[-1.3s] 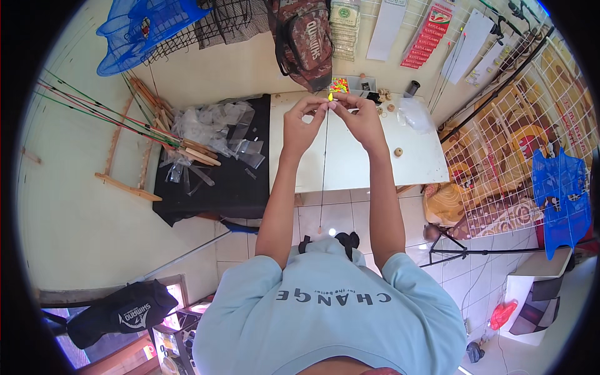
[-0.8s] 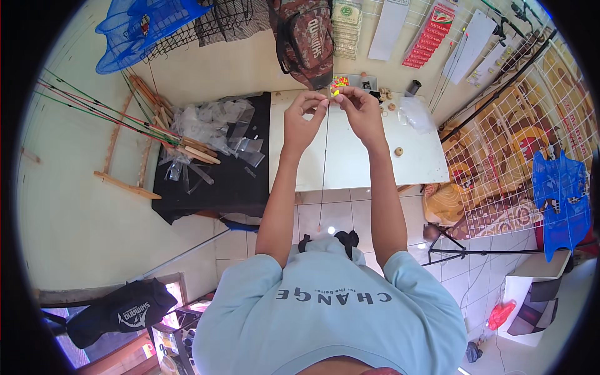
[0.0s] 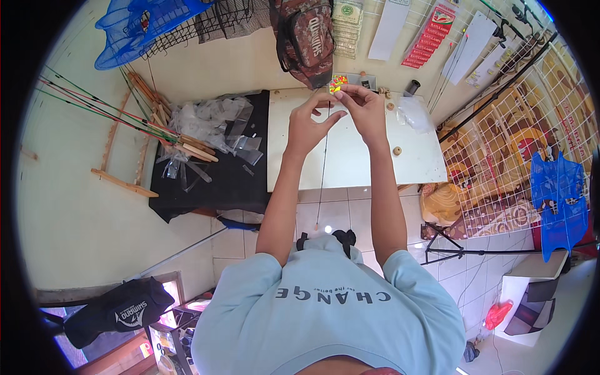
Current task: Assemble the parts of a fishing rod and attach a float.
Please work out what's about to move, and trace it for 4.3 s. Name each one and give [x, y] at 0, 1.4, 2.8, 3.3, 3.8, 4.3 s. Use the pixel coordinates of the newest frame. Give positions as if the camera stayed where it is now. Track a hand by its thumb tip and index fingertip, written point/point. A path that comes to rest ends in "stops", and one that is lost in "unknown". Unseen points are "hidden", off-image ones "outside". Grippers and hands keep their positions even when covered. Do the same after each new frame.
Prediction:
left hand: [342, 116]/[334, 100] [316, 99]/[314, 93] [329, 99]/[329, 98] [333, 97]/[332, 98] [330, 97]/[329, 97] [336, 99]/[329, 83]

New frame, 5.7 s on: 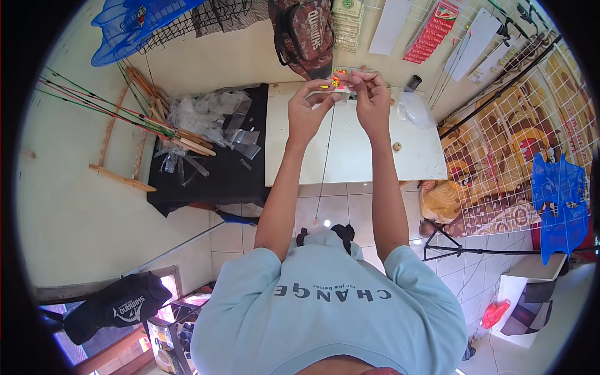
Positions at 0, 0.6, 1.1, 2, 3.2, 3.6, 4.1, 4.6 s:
left hand: [336, 97]/[327, 83] [331, 95]/[327, 91] [333, 98]/[329, 93] [330, 95]/[325, 89] [328, 93]/[320, 84] [323, 96]/[324, 92] [325, 97]/[329, 90] [327, 98]/[331, 90]
right hand: [355, 77]/[352, 77] [372, 86]/[371, 80] [345, 93]/[332, 73] [357, 81]/[352, 77] [357, 85]/[356, 81] [349, 86]/[354, 83] [349, 81]/[354, 80] [349, 77]/[352, 78]

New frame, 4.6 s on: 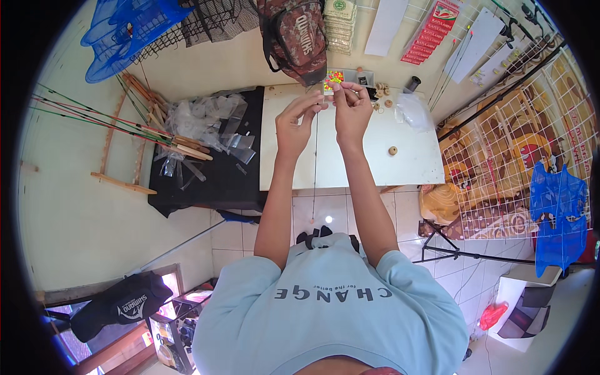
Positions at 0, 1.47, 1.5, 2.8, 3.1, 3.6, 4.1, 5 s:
right hand: [338, 85]/[342, 85] [330, 108]/[331, 100] [330, 108]/[331, 100] [334, 96]/[337, 91] [333, 97]/[334, 93] stops

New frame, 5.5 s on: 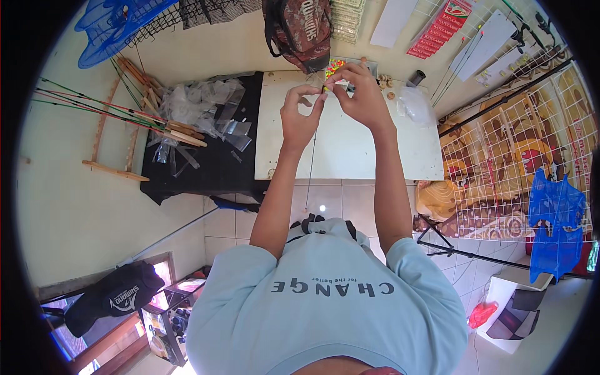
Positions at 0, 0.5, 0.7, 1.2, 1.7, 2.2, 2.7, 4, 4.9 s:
left hand: [325, 98]/[315, 91] [323, 96]/[314, 90] [323, 96]/[314, 91] [324, 96]/[313, 89] [326, 103]/[309, 87] [326, 115]/[308, 95] [322, 127]/[311, 110] [315, 142]/[312, 137] [318, 141]/[315, 136]
right hand: [334, 86]/[333, 84] [335, 85]/[327, 81] [335, 86]/[329, 82] [334, 88]/[329, 84] [334, 98]/[335, 93] [327, 113]/[326, 108] [327, 122]/[326, 118] [318, 139]/[317, 137] [325, 141]/[324, 138]

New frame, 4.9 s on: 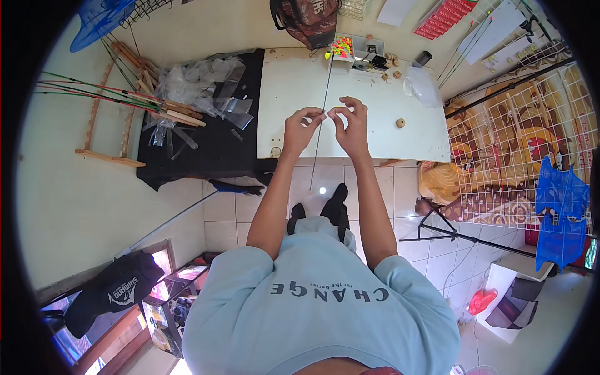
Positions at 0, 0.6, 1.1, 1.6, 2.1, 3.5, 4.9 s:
small yellow fishing float: [327, 55] [332, 58] [334, 63] [343, 66] [341, 66] [349, 70] [336, 62]

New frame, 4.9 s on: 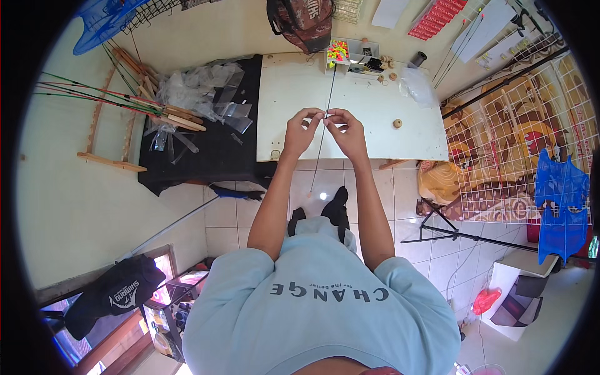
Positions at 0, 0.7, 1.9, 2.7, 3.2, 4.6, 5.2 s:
right hand: [326, 123]/[328, 114] [330, 117]/[330, 113] [337, 117]/[336, 113] [336, 115]/[334, 110] [335, 115]/[333, 111] [330, 119]/[329, 116] [328, 118]/[327, 114]

